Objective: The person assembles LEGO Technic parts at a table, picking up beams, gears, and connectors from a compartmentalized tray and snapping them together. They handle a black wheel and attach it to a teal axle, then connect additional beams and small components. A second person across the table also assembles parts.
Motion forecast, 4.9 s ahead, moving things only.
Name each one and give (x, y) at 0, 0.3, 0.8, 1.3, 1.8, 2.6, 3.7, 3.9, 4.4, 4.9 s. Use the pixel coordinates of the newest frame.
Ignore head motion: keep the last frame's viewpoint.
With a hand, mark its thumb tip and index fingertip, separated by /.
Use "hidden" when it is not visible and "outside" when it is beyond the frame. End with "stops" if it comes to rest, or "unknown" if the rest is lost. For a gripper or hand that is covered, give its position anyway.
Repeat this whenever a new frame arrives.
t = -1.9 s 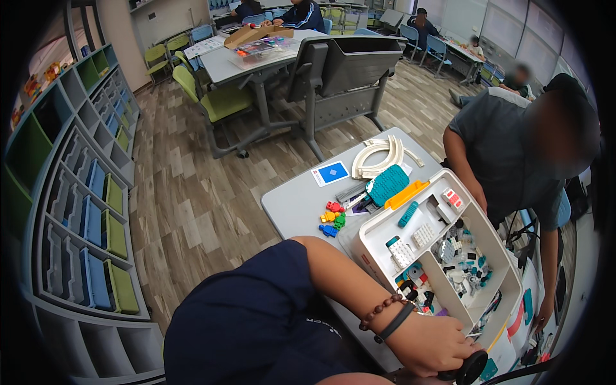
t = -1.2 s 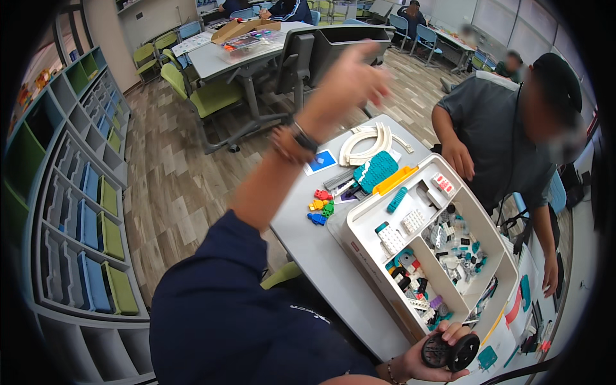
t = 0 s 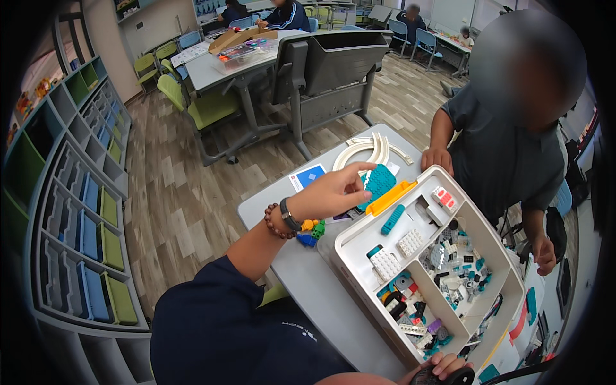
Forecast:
pair of black wheels: (444, 377) (441, 377) (440, 383) (443, 374) outside (396, 379) (357, 358) (358, 353) (363, 350) (364, 348)
left hand: (368, 198)/(372, 169) (370, 214)/(378, 186) (370, 220)/(381, 204) (374, 225)/(381, 211) (373, 220)/(381, 208) (346, 382)/outside (336, 344)/(352, 342) (351, 343)/(369, 341) (365, 339)/(382, 338) (354, 354)/(392, 338)
right hand: outside/(462, 368) outside/(461, 369) outside/(468, 363) outside/(474, 357) outside/(472, 363) outside/(416, 359) (379, 380)/(412, 324) (378, 365)/(387, 318) (386, 362)/(389, 315) (388, 353)/(391, 307)

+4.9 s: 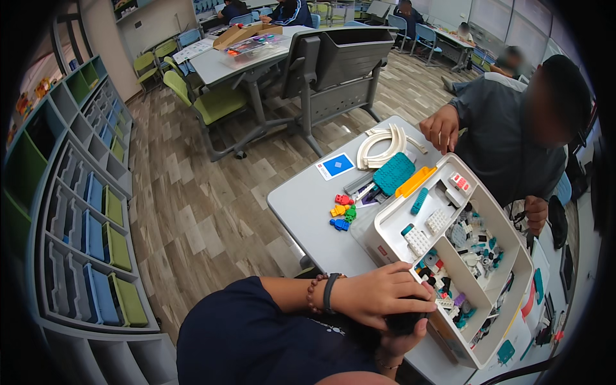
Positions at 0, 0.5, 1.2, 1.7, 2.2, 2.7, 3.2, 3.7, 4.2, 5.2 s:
pair of black wheels: (404, 321) (403, 325) (412, 336) (373, 201) (370, 195) (364, 186) (367, 189) (366, 189) (366, 189) (371, 188)
left hand: (395, 329)/(432, 307) (398, 328)/(427, 311) (406, 334)/(428, 333) (381, 242)/(369, 167) (374, 207)/(374, 175) (358, 182)/(373, 166) (363, 189)/(379, 172) (359, 184)/(377, 169) (360, 184)/(378, 170) (365, 187)/(381, 172)
right hand: (428, 322)/(423, 281) (402, 331)/(417, 287) (382, 354)/(427, 296) (525, 305)/(540, 288) (515, 314)/(525, 301) (505, 319)/(527, 299) (469, 329)/(502, 299) (467, 330)/(498, 303) (467, 327)/(491, 304) (483, 309)/(486, 303)

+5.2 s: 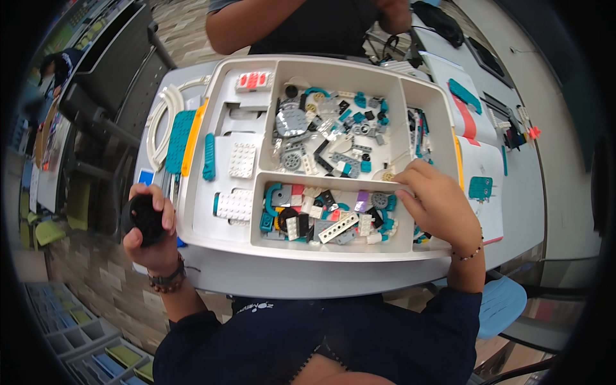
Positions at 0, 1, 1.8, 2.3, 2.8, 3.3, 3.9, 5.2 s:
pair of black wheels: (144, 218) (143, 205) (140, 209) (143, 205) (145, 202) (147, 206) (147, 193) (148, 230)
left hand: (133, 234)/(145, 186) (118, 204)/(152, 173) (115, 209)/(148, 186) (119, 205)/(147, 179) (121, 202)/(152, 176) (124, 205)/(154, 180) (125, 188)/(152, 163) (156, 221)/(141, 208)
right hand: (405, 194)/(403, 184) (403, 204)/(400, 186) (395, 205)/(395, 184) (393, 210)/(389, 182) (398, 204)/(387, 177) (392, 208)/(382, 181) (399, 197)/(395, 171) (434, 223)/(438, 201)

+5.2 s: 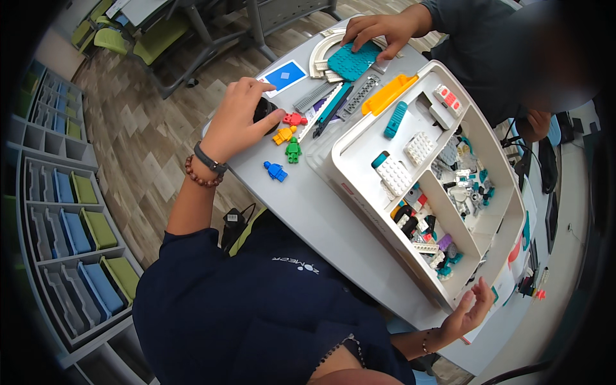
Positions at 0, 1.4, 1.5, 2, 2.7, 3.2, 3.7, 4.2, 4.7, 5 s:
bundle of long black, teal and white beams: (329, 109) (326, 59) (325, 57) (308, 91) (276, 169) (282, 170) (272, 177) (359, 199) (447, 254) (451, 273)
short white beam with holes: (425, 247) (425, 247) (425, 247) (425, 247) (425, 247) (425, 247) (411, 243) (463, 295) (469, 299) (471, 275)
left hand: (278, 113)/(271, 90) (312, 39)/(344, 64) (313, 39)/(346, 65) (328, 67)/(332, 81) (271, 141)/(284, 149) (279, 144)/(299, 158) (264, 149)/(280, 147) (358, 186)/(368, 173) (469, 253)/(469, 234) (474, 265)/(478, 252)
right hand: (471, 292)/(482, 280) (466, 304)/(480, 291) (464, 304)/(477, 291) (454, 306)/(468, 296) (465, 326)/(479, 319) (448, 302)/(459, 286) (429, 255)/(428, 252) (456, 294)/(462, 287) (465, 305)/(470, 290) (471, 285)/(472, 267)

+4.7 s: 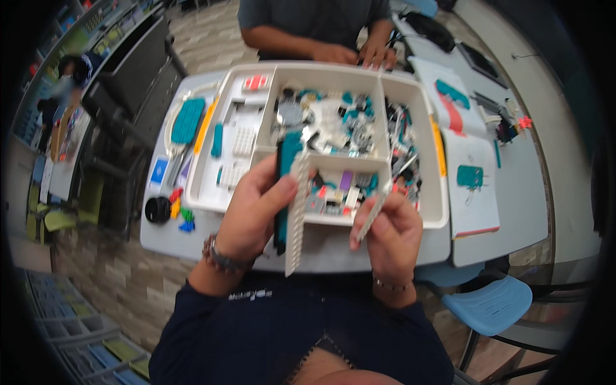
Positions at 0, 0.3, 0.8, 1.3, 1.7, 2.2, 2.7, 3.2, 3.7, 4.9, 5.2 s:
bundle of long black, teal and white beams: (291, 197) (315, 208) (319, 206) (319, 201) (302, 208) (289, 203) (288, 218) (287, 208) (295, 207) (275, 205) (267, 201)
short white beam with holes: (374, 211) (348, 190) (334, 197) (331, 194) (315, 187) (294, 195) (288, 207) (284, 191) (295, 191) (278, 186) (272, 187)
small grey plate: hidden hidden hidden hidden hidden hidden hidden hidden (449, 170) (318, 220) (297, 229)
left hand: (292, 181)/(306, 164) (314, 185)/(329, 168) (329, 198)/(331, 181) (327, 199)/(336, 175) (310, 201)/(315, 172) (299, 217)/(307, 202) (286, 214)/(295, 197) (278, 185)/(294, 174) (296, 189)/(306, 180) (264, 165)/(287, 171) (252, 164)/(279, 166)
right hand: (375, 220)/(369, 203) (358, 198)/(344, 183) (340, 204)/(339, 190) (334, 207)/(341, 183) (320, 214)/(320, 198) (309, 228)/(311, 212) (410, 130)/(407, 114) (392, 120)/(394, 117) (457, 164)/(437, 148) (323, 224)/(324, 201) (306, 225)/(306, 214)

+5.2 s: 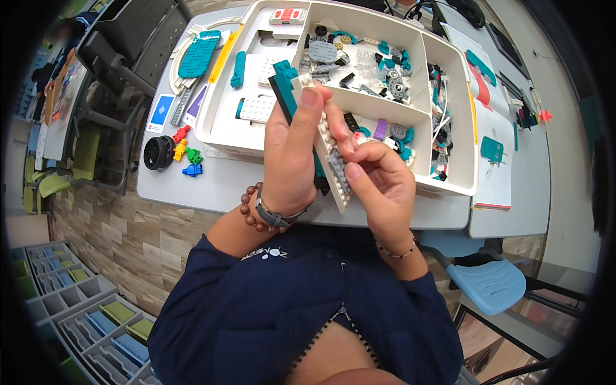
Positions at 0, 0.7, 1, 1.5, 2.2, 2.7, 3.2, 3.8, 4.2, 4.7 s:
bundle of long black, teal and white beams: (311, 135) (306, 131) (302, 130) (307, 128) (224, 117) (185, 114) (164, 131) (165, 131) (162, 134) (171, 121)
short white beam with holes: (319, 117) (309, 106) (307, 106) (313, 108) (218, 86) (184, 89) (159, 111) (157, 108) (154, 114) (163, 103)
left hand: (297, 86)/(328, 94) (286, 92)/(322, 93) (247, 90)/(317, 87) (266, 89)/(327, 94) (211, 118)/(255, 87) (159, 117)/(205, 92) (140, 120)/(176, 120) (144, 112)/(171, 126) (142, 114)/(169, 133) (140, 116)/(173, 102)
right hand: (351, 169)/(351, 156) (342, 174)/(346, 157) (324, 182)/(342, 151) (326, 180)/(337, 172) (349, 214)/(348, 181) (377, 213)/(370, 188) (312, 216)/(304, 209) (301, 223)/(293, 215) stops

